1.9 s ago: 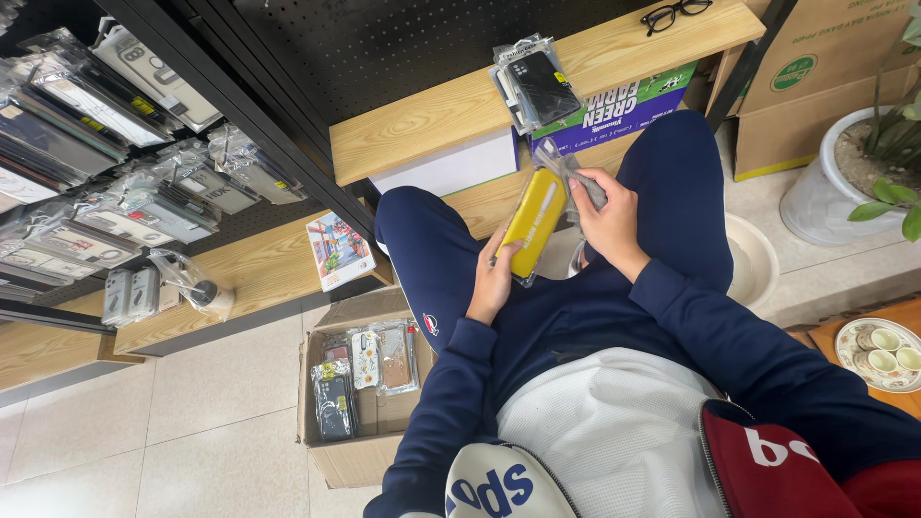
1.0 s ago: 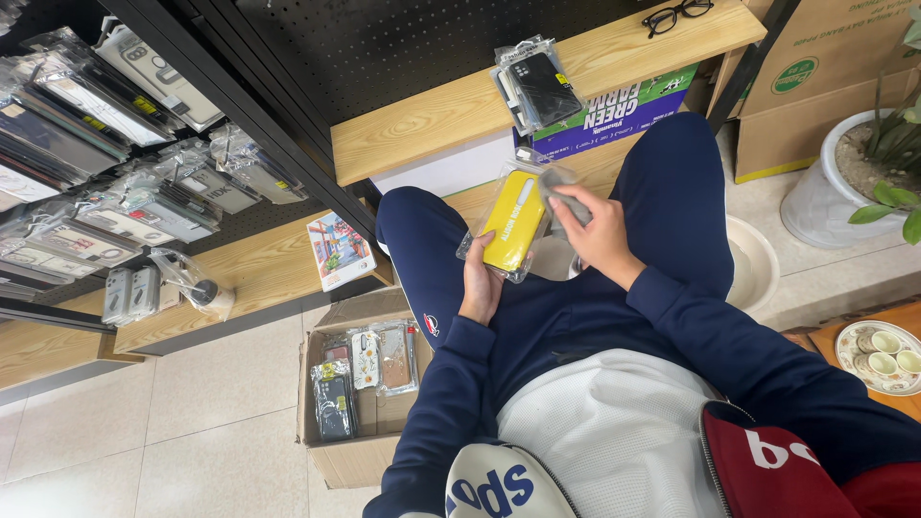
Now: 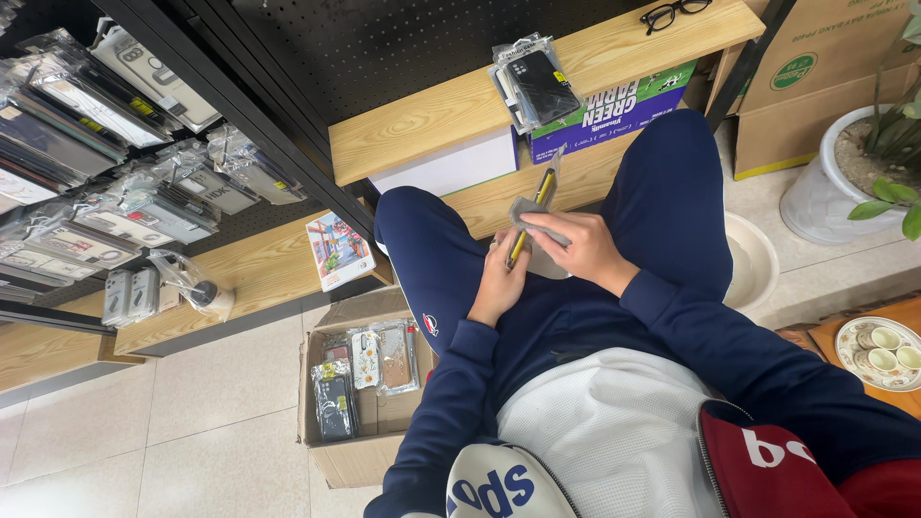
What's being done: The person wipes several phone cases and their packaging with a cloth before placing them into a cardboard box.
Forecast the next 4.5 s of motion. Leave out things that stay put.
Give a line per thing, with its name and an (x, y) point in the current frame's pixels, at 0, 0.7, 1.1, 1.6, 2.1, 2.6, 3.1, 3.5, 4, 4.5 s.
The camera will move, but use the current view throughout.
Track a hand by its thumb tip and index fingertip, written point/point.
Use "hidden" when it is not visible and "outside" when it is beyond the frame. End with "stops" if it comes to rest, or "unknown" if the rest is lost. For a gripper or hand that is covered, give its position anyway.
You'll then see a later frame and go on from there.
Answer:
yellow phone case in clear bag: (531, 219) (519, 213) (522, 206) (499, 210) (497, 208) (518, 214) (519, 217) (543, 228) (550, 234) (548, 233)
gray cleaning cloth: (538, 230) (530, 250) (534, 242) (561, 206) (541, 219) (544, 214) (536, 226) (566, 193) (566, 194) (564, 211)
left hand: (526, 248)/(531, 220) (517, 244)/(514, 215) (477, 226)/(514, 213) (509, 229)/(470, 212) (492, 222)/(474, 205) (512, 224)/(508, 217) (517, 225)/(516, 220) (540, 238)/(539, 229) (544, 247)/(544, 235) (538, 246)/(538, 231)
right hand: (535, 229)/(523, 221) (524, 247)/(509, 242) (530, 234)/(517, 227) (553, 206)/(549, 195) (541, 225)/(531, 218) (543, 220)/(535, 214) (536, 231)/(527, 225) (562, 200)/(555, 193) (561, 201)/(556, 192) (551, 208)/(546, 197)

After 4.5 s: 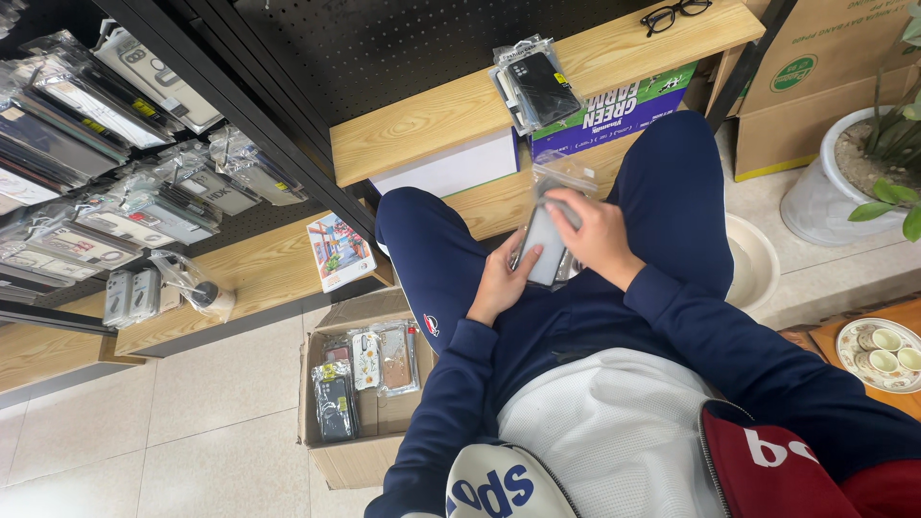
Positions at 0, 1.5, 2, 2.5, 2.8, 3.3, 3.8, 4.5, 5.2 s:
yellow phone case in clear bag: (547, 233) (532, 216) (535, 219) (532, 219) (529, 212) (507, 207) (499, 206) (542, 223) (523, 214)
gray cleaning cloth: (563, 210) (532, 242) (535, 232) (535, 231) (540, 225) (532, 240) (530, 239) (542, 214) (530, 247)
left hand: (537, 245)/(537, 231) (530, 265)/(521, 225) (532, 268)/(524, 227) (528, 266)/(524, 227) (520, 266)/(519, 223) (512, 258)/(500, 215) (505, 257)/(488, 214) (529, 270)/(527, 223) (519, 263)/(513, 224)
right hand: (550, 208)/(545, 197) (528, 242)/(519, 235) (529, 235)/(517, 231) (529, 238)/(521, 233) (535, 226)/(525, 222) (528, 234)/(517, 232) (528, 238)/(519, 233) (538, 221)/(528, 215) (526, 244)/(515, 241)

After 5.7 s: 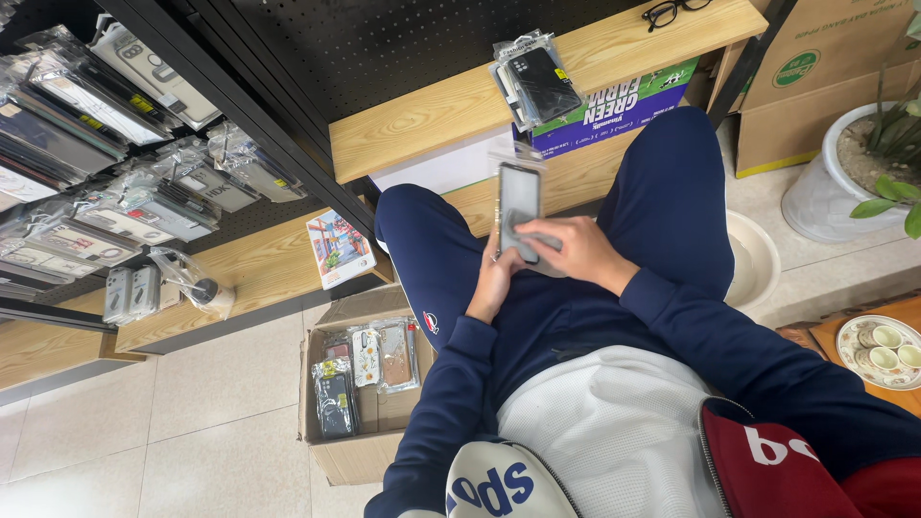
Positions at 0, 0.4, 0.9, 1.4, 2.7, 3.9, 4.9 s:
yellow phone case in clear bag: (520, 210) (518, 210) (509, 203) (502, 176) (521, 50) (521, 56) (524, 72)
gray cleaning cloth: (530, 237) (533, 233) (593, 169) (738, 181) hidden hidden hidden
stack of bagged phone cases: (537, 81) (537, 81) (537, 81) (537, 81) (536, 50) (520, 28) (523, 49)
left hand: (520, 260)/(512, 218) (521, 260)/(511, 217) (513, 258)/(492, 201) (511, 226)/(495, 180) (561, 72)/(522, 46) (515, 74)/(479, 35) (524, 91)/(494, 55)
right hand: (528, 238)/(518, 237) (531, 235)/(523, 233) (578, 166)/(578, 155) (750, 158)/(758, 153) (545, 4)/(536, 39) (523, 86)/(543, 31) (512, 91)/(531, 50)

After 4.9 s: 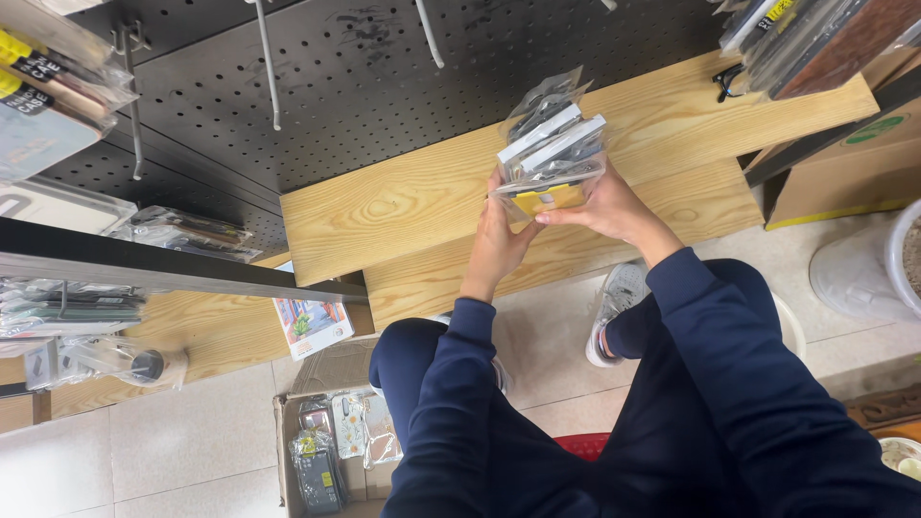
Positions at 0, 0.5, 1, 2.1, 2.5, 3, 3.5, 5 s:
yellow phone case in clear bag: (551, 194) (546, 199) (532, 181) (258, 431) outside (362, 462) (379, 446) (352, 347)
stack of bagged phone cases: (550, 151) (547, 157) (535, 155) (300, 404) outside (352, 468) (371, 449) (352, 356)
left hand: (550, 222)/(508, 163) (542, 225)/(497, 165) (558, 233)/(504, 171) (283, 470)/(295, 422) outside (378, 490)/(341, 488) (391, 467)/(358, 472) (408, 476)/(411, 480)
right hand: (534, 226)/(560, 151) (529, 229)/(545, 155) (522, 225)/(561, 133) (513, 235)/(503, 220) (516, 245)/(507, 232) (528, 238)/(517, 222) (530, 230)/(518, 215) (356, 379)/(347, 346)

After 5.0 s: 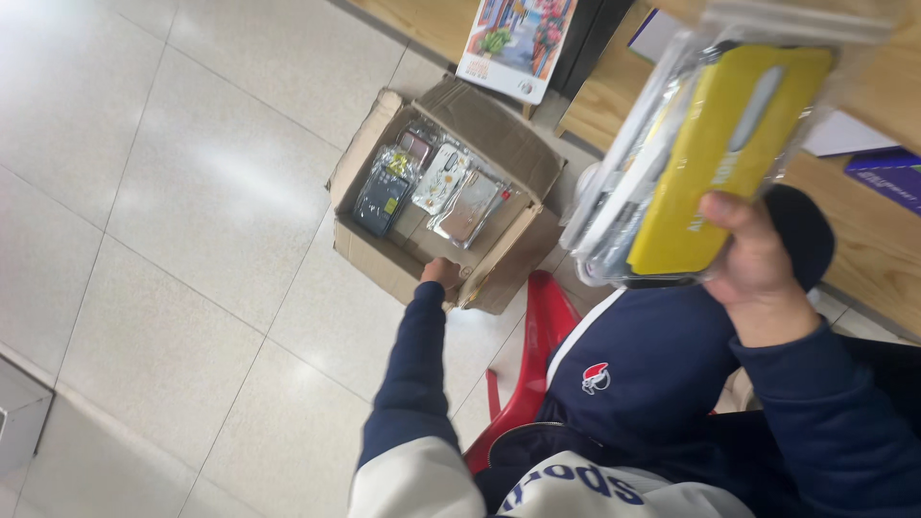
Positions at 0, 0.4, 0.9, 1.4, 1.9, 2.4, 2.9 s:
yellow phone case in clear bag: (731, 158) (719, 166) (688, 164) (749, 171) outside outside outside
stack of bagged phone cases: (684, 161) (675, 163) (639, 163) (705, 167) outside outside outside
left hand: (453, 267)/(448, 270) (464, 273)/(459, 270) (466, 269)/(460, 267) (461, 231)/(452, 224) outside outside outside
right hand: (705, 200)/(695, 145) (699, 205)/(692, 152) (660, 207)/(657, 161) (728, 211)/(709, 159) outside outside outside

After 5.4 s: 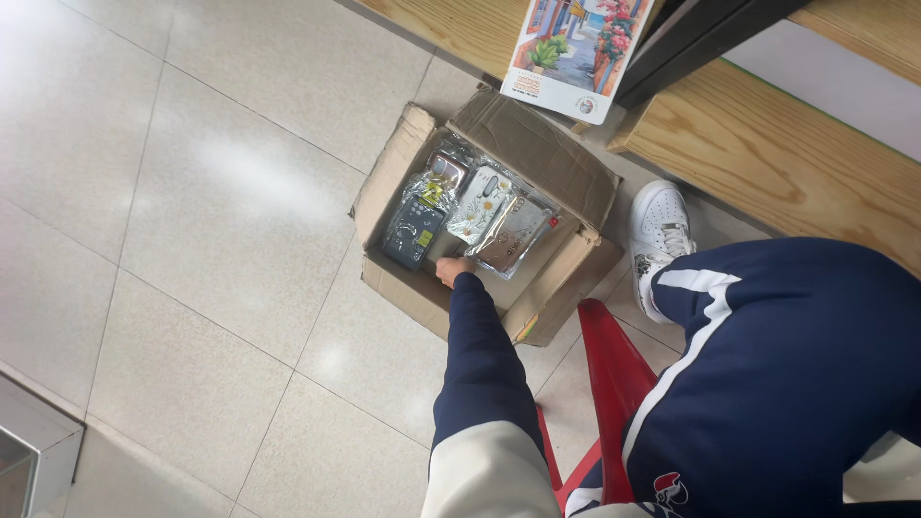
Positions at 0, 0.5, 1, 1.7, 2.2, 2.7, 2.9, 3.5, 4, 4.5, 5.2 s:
left hand: (458, 260)/(460, 264) (435, 277)/(436, 277) (901, 360)/outside outside outside outside outside outside outside unknown

